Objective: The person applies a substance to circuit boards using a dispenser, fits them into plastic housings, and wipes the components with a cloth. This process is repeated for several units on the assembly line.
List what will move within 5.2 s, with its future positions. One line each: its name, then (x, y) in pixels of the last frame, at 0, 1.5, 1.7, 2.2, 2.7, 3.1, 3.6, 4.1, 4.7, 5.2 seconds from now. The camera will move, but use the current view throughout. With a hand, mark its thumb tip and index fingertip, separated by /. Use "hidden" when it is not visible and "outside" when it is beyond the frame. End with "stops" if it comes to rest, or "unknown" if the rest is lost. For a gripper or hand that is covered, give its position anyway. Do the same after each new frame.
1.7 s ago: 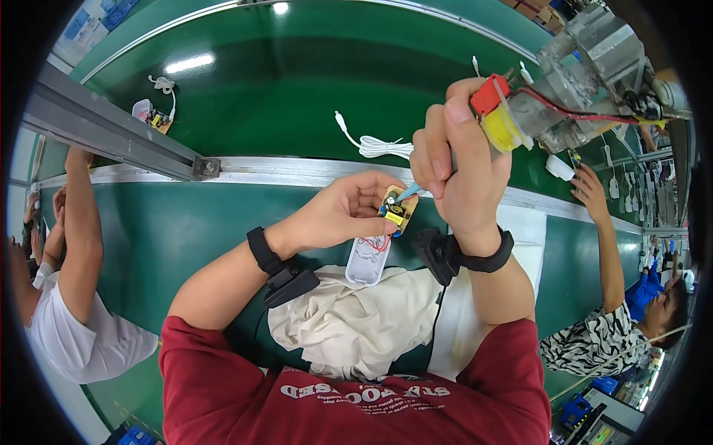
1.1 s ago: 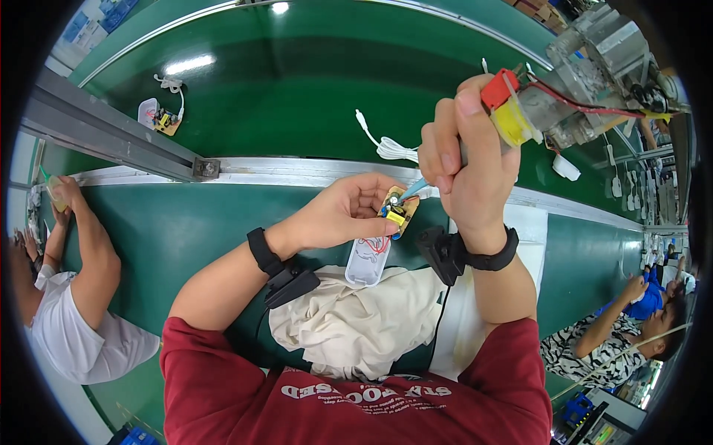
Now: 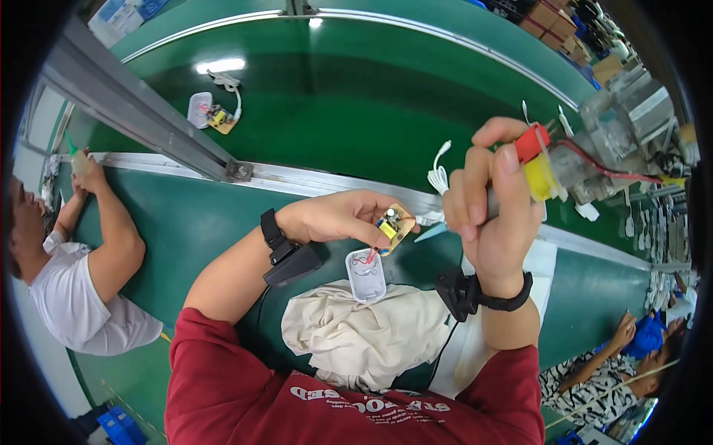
glue dispenser gun with blue nozzle: (566, 165) (548, 170) (551, 168) (555, 166) (550, 167) (546, 171) (546, 171) (549, 169) (548, 173) (538, 174)
circuit board with white housing and cable: (392, 228) (437, 126) stops
circuit board with white housing and cable: (222, 119) (238, 110) (292, 100) (376, 226) (414, 245) (415, 246) (415, 248) (417, 235) (421, 219) (403, 120)
left hand: (391, 246)/(418, 219) (262, 114)/(259, 100) (311, 108)/(317, 87) (378, 222)/(390, 190) (406, 259)/(425, 217) stops
right hand: (512, 144)/(480, 136) (479, 156)/(457, 154) unknown

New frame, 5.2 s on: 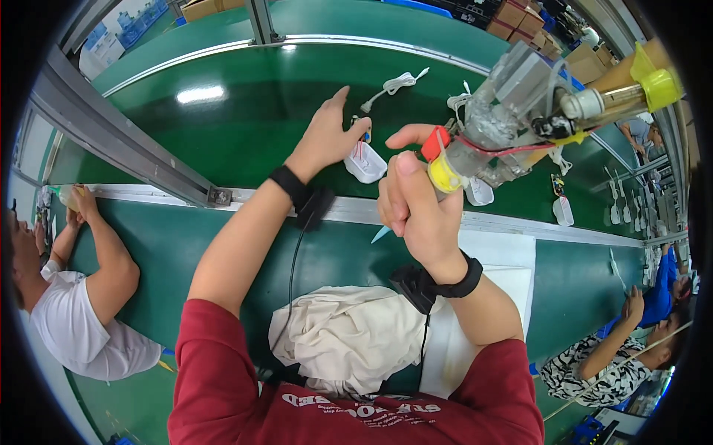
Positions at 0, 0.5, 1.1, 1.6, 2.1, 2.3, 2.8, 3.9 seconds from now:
glue dispenser gun with blue nozzle: (468, 158) (470, 156) (446, 179) (456, 169) (427, 207) (463, 177) (443, 203) (455, 162)
circuit board with white housing and cable: (360, 130) (397, 134) stops
off-white cloth: (350, 337) (350, 337) (348, 321) (359, 331) (356, 330) (360, 328) (360, 330) (345, 319)
left hand: (360, 120)/(352, 91) (320, 250)/(319, 243) (313, 263)/(322, 265) (356, 272)/(364, 266) (357, 282)/(362, 275) (354, 275)/(359, 266) (356, 278)/(361, 268) (339, 225)/(339, 227)
right hand: (407, 153)/(392, 143) (405, 156)/(388, 146) (373, 188)/(354, 175) (390, 173)/(370, 163) (361, 215)/(343, 196) (394, 180)/(374, 168) (377, 209)/(359, 194) (395, 161)/(380, 156)

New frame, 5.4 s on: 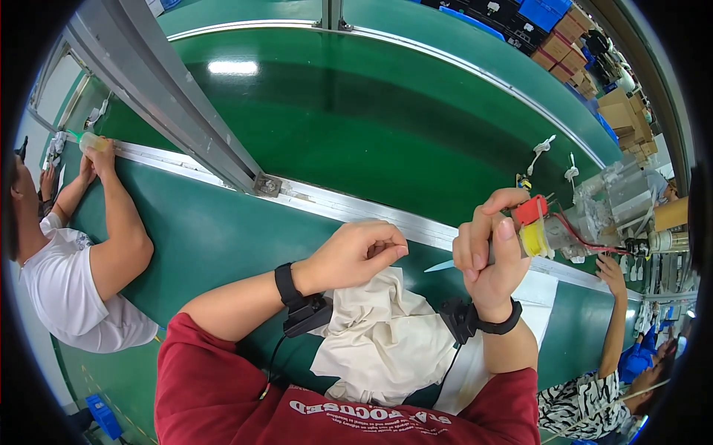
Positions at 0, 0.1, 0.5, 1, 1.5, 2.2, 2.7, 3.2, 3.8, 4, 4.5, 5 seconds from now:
off-white cloth: (381, 339) (381, 339) (381, 339) (381, 339) (381, 339) (381, 339) (384, 300) (378, 255) (373, 252) (373, 253) (378, 280) (380, 257)

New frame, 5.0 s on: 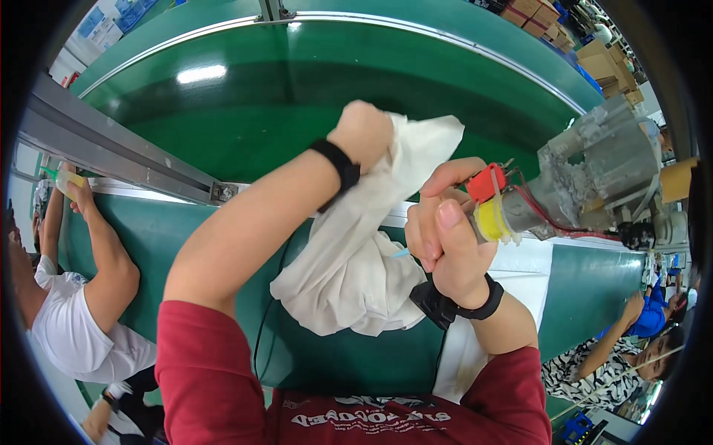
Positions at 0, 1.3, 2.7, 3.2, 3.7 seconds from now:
glue dispenser gun with blue nozzle: (520, 210) (522, 197) (435, 164) (444, 176) (462, 192)
off-white cloth: (354, 245) (361, 261) (357, 333) stops
left hand: (375, 140)/(375, 139) (404, 166)/(401, 164) (331, 317)/(352, 300) (320, 275)/(327, 266) (341, 219)/(345, 218)
right hand: (451, 202)/(433, 184) (459, 190)/(441, 179) (413, 204)/(408, 192) stops

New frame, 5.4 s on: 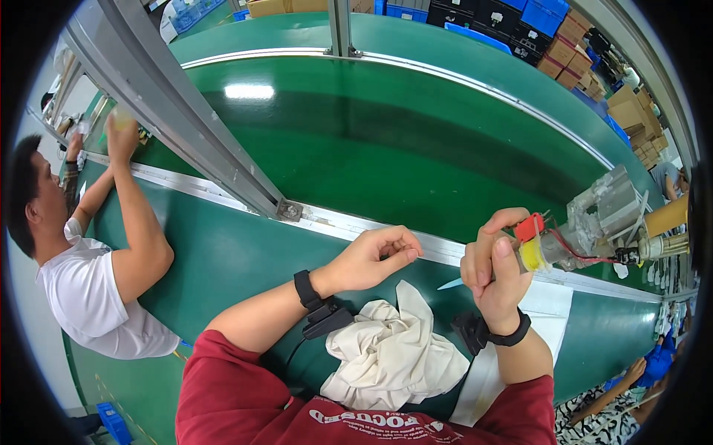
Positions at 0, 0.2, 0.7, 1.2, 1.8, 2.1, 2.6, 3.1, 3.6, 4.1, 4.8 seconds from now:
glue dispenser gun with blue nozzle: (554, 248) (553, 249) (553, 250) (554, 248) (549, 252) (546, 252) (543, 248) (540, 246) (536, 244) (528, 242) (530, 242)

